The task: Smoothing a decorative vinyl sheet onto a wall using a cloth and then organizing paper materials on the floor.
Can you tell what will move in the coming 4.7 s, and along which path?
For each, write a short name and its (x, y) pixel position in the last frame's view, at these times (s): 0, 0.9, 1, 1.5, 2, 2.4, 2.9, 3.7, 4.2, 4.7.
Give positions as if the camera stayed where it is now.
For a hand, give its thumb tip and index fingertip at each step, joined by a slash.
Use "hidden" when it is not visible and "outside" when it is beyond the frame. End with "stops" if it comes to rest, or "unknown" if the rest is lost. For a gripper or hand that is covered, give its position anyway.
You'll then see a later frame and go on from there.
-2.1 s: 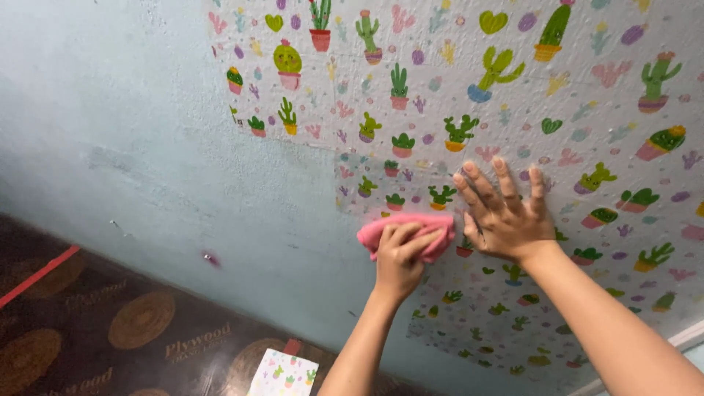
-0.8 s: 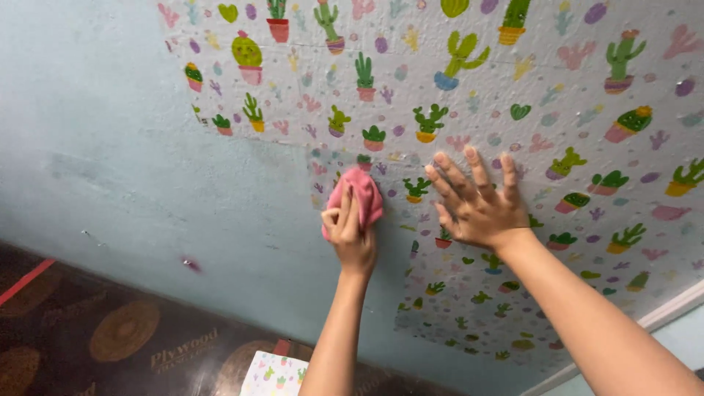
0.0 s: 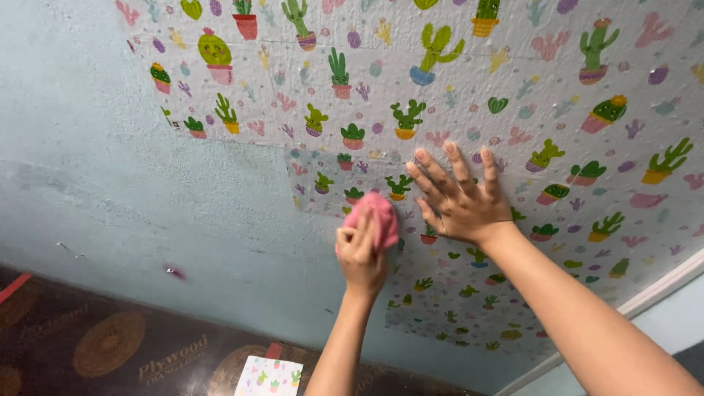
pink cloth: (375, 221) (365, 242) (343, 259) (400, 222) (399, 216) (400, 240) (470, 375) (448, 330) (408, 220) (401, 223)
left hand: (388, 229)/(377, 209) (356, 257)/(364, 233) (330, 260)/(343, 237) (401, 193)/(368, 171) (406, 179)/(392, 173) (406, 194)/(389, 191) (470, 327)/(469, 293) (451, 286)/(435, 269) (400, 172)/(389, 170) (395, 175)/(383, 176)
right hand: (421, 199)/(407, 162) (422, 199)/(405, 163) (422, 199)/(407, 163) (421, 199)/(406, 164) (423, 201)/(408, 163) (429, 230)/(429, 183) (456, 316)/(441, 296) (429, 288)/(428, 280) (400, 163)/(415, 176) (398, 179)/(412, 184)

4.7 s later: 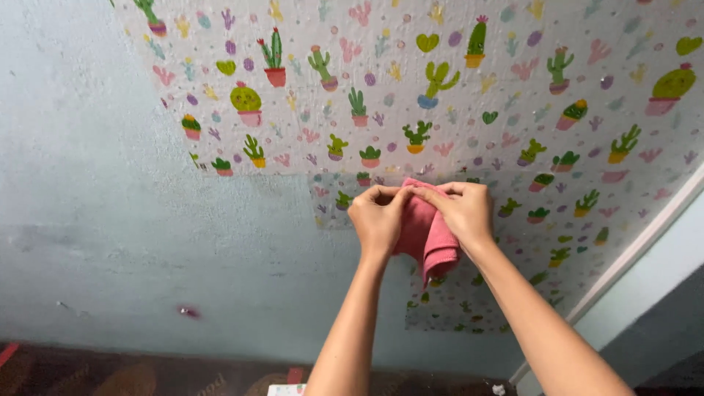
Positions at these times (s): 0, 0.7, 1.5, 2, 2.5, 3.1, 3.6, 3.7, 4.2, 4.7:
pink cloth: (426, 229) (414, 225) (400, 225) (395, 227) (385, 221) (374, 224) (368, 227) (364, 224) (358, 223) (352, 222)
left hand: (414, 189)/(403, 191) (404, 185)/(395, 190) (386, 183)/(377, 189) (380, 185)/(372, 192) (372, 178)/(364, 185) (359, 183)/(352, 191) (347, 179)/(339, 188) (347, 178)/(340, 186) (340, 178)/(331, 186) (333, 176)/(325, 184)
right hand: (418, 191)/(428, 194) (408, 176)/(422, 188) (392, 177)/(407, 194) (385, 178)/(403, 198) (374, 170)/(396, 192) (362, 176)/(385, 199) (355, 180)/(370, 196) (354, 179)/(371, 193) (344, 175)/(365, 192) (340, 174)/(355, 189)

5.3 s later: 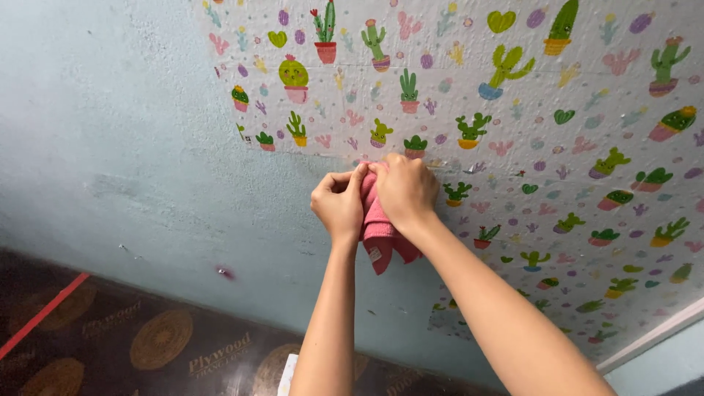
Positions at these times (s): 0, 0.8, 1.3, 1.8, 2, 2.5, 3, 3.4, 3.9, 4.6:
pink cloth: (380, 220) (375, 223) (377, 234) (374, 237) (374, 241) (373, 242) (369, 240) (370, 230) (370, 225) (370, 215)
left hand: (366, 166)/(357, 174) (366, 181)/(357, 180) (365, 192)/(356, 195) (365, 197)/(356, 200) (365, 202)/(355, 204) (364, 203)/(354, 205) (361, 199)/(351, 203) (358, 187)/(347, 193) (357, 182)/(347, 187) (351, 170)/(343, 175)
right hand: (374, 166)/(385, 176) (368, 174)/(383, 182) (367, 187)/(382, 195) (365, 191)/(379, 199) (366, 197)/(380, 203) (365, 196)/(379, 202) (362, 192)/(376, 200) (358, 182)/(374, 188) (358, 173)/(372, 180) (355, 167)/(370, 169)

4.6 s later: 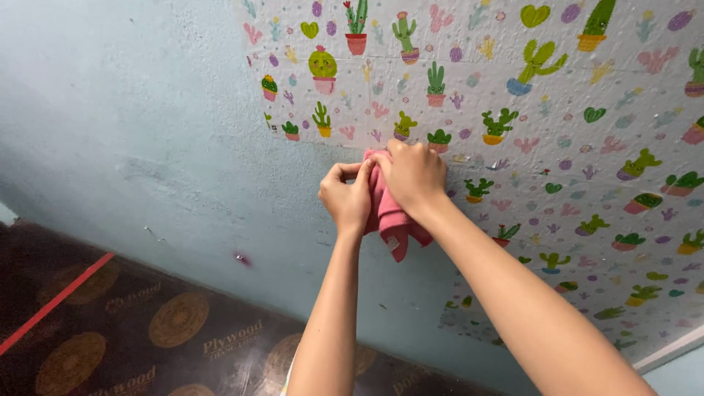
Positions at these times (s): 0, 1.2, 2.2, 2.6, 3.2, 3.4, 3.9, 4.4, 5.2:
pink cloth: (388, 208) (389, 236) (405, 246) (410, 243) (399, 233) (402, 235) (419, 230) (427, 250) (425, 256)
left hand: (372, 162)/(364, 167) (372, 189)/(367, 196) (389, 202)/(382, 210) (394, 201)/(388, 207) (388, 194)/(381, 197) (389, 195)/(381, 198) (406, 189)/(396, 197) (417, 210)/(408, 218) (415, 217)/(405, 227)
right hand: (376, 159)/(391, 162) (387, 188)/(401, 195) (398, 201)/(415, 210) (404, 200)/(418, 208) (394, 186)/(409, 196) (394, 189)/(411, 195) (410, 179)/(428, 187) (420, 203)/(438, 211) (414, 210)/(432, 218)

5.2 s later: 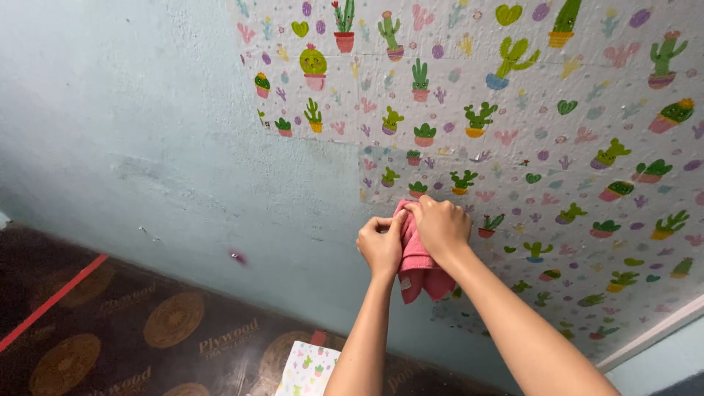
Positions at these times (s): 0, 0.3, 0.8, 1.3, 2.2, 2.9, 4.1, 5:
pink cloth: (417, 252) (404, 250) (392, 247) (386, 250) (427, 227) (430, 238) (455, 233) (458, 253)
left hand: (407, 214)/(397, 223) (393, 212)/(385, 223) (378, 208)/(371, 220) (373, 211)/(365, 222) (412, 187)/(400, 198) (415, 199)/(406, 211) (442, 188)/(432, 198) (445, 210)/(435, 220)
right hand: (406, 207)/(423, 214) (397, 208)/(413, 216) (385, 205)/(400, 211) (379, 207)/(392, 214) (415, 181)/(438, 190) (418, 191)/(437, 200) (450, 185)/(469, 197) (448, 206)/(466, 218)

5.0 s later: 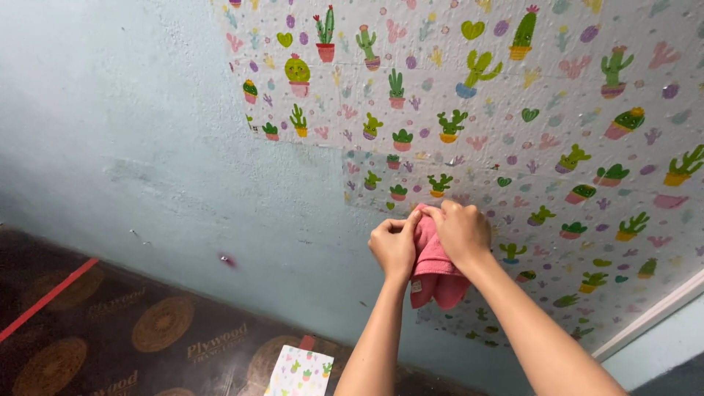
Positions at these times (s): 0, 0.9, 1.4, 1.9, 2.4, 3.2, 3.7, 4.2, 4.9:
pink cloth: (432, 256) (435, 263) (438, 270) (449, 227) (444, 242) (440, 255) (436, 267) (433, 265) (425, 234)
left hand: (420, 215)/(411, 225) (423, 222)/(414, 232) (425, 230)/(416, 239) (438, 181)/(426, 193) (434, 198)/(422, 208) (431, 213)/(421, 223) (429, 227)/(418, 236) (422, 224)/(411, 232) (416, 191)/(404, 198)
right hand: (424, 212)/(441, 223) (424, 218)/(443, 228) (425, 224)/(444, 233) (443, 175)/(466, 191) (438, 193)/(458, 207) (435, 209)/(452, 225) (434, 222)/(449, 238) (427, 220)/(445, 235) (421, 187)/(438, 203)

